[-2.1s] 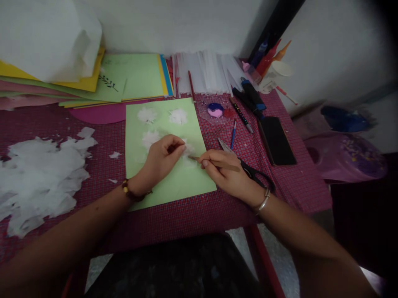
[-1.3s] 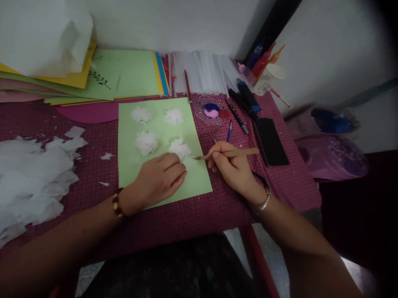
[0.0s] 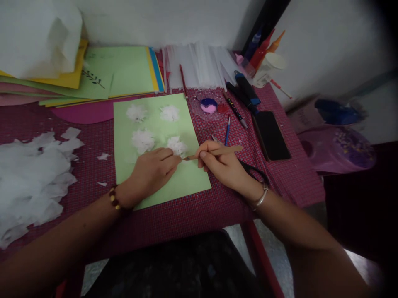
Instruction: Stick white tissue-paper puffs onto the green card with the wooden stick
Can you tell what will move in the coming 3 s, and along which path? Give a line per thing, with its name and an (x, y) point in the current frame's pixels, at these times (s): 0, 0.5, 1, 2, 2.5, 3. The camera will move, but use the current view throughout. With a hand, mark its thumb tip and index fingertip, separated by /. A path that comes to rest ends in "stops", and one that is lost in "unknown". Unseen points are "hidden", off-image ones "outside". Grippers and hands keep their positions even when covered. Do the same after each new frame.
wooden stick: (213, 152) (209, 157) (215, 156) (203, 161) (210, 155) (207, 155)
left hand: (174, 161)/(177, 164) (164, 146)/(163, 147) (164, 147)/(164, 149) (168, 152)/(168, 154) (168, 150)/(167, 155) (166, 155)/(170, 160)
right hand: (199, 153)/(197, 162) (196, 157)/(191, 163) (200, 155)/(196, 162) (194, 161)/(186, 164) (198, 154)/(197, 163) (206, 164)/(190, 162)

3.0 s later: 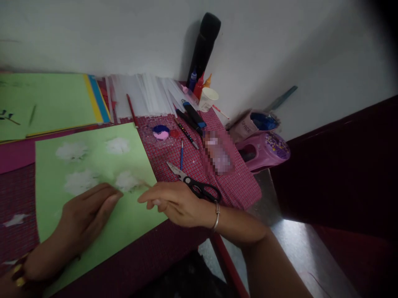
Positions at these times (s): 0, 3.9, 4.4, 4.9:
wooden stick: (155, 191) (105, 234) (143, 226) (130, 216)
left hand: (113, 198)/(121, 201) (121, 247)/(104, 296) (11, 248)/(30, 241) outside
right hand: (154, 202)/(137, 204) (171, 247)/(137, 245) (123, 222)/(105, 221) (122, 222)/(102, 228)

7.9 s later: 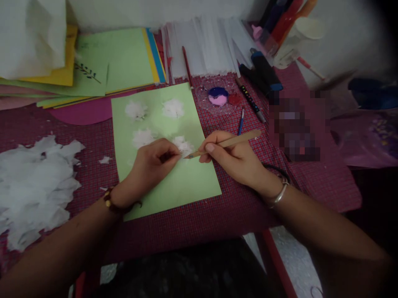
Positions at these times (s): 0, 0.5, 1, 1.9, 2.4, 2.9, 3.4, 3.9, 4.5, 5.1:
wooden stick: (224, 144) (218, 153) (238, 143) hidden hidden (231, 138) (231, 136) (228, 130) (212, 139) (224, 124)
small white tissue piece: hidden hidden hidden hidden hidden hidden hidden (41, 138) (174, 166) (178, 177)
left hand: (178, 156)/(178, 159) (178, 160)/(178, 159) (173, 156)/(173, 152) (142, 182)/(145, 188) (74, 156)/(73, 150) (71, 156)/(74, 152) (69, 154)/(75, 160) (62, 141)/(56, 141) (175, 162)/(172, 163) (172, 174)/(176, 178)
right hand: (205, 145)/(203, 156) (199, 152)/(192, 156) (218, 140)/(211, 151) unknown

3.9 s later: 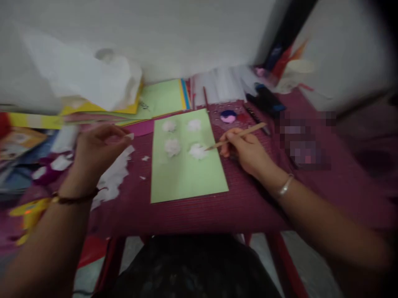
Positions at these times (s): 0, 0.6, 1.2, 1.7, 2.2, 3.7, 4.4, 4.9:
wooden stick: (235, 137) (224, 144) (232, 132) (233, 140) (227, 147) (224, 136) (233, 135) (229, 141)
small white tissue piece: (129, 137) (195, 163) (197, 171) (188, 136) (204, 146) hidden hidden hidden
left hand: (137, 139)/(134, 139) (195, 160)/(193, 161) (193, 169)/(195, 171) (184, 144)/(190, 137) (202, 143)/(203, 147) (192, 166)/(209, 140) (153, 151)/(157, 150) (133, 143)/(133, 147)
right hand: (228, 135)/(225, 142) (221, 139)/(224, 142) (229, 129)/(226, 137) (225, 144)/(219, 144) (225, 151)/(218, 149) (220, 137)/(214, 143) (232, 133)/(227, 138) unknown

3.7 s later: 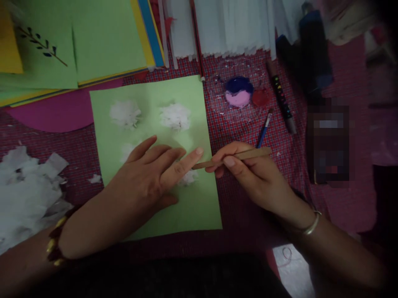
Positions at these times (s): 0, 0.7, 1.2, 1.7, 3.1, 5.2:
wooden stick: (231, 159) (254, 170) (243, 178) (234, 186) (244, 194) (247, 172)
white tissue square: (55, 164) (55, 164) (58, 163) (55, 160) (190, 173) hidden
left hand: (174, 187)/(202, 154) (94, 184)/(105, 174) (43, 160)/(51, 165) (46, 177)/(33, 172) (186, 180)/(184, 186) (3, 171)/outside
right hand: (223, 159)/(212, 170) (252, 163)/(240, 172) unknown

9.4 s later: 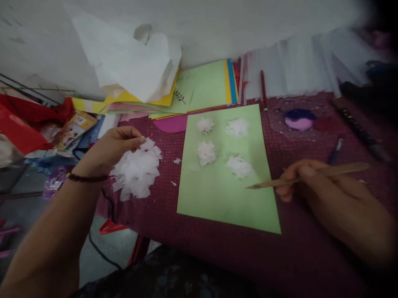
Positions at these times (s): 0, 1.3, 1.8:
wooden stick: hidden (305, 179) (279, 183)
thin white tissue scrap: (148, 144) (182, 182) (208, 180)
left hand: (146, 140)/(142, 143) (175, 183)/(176, 186) (204, 186)/(199, 190)

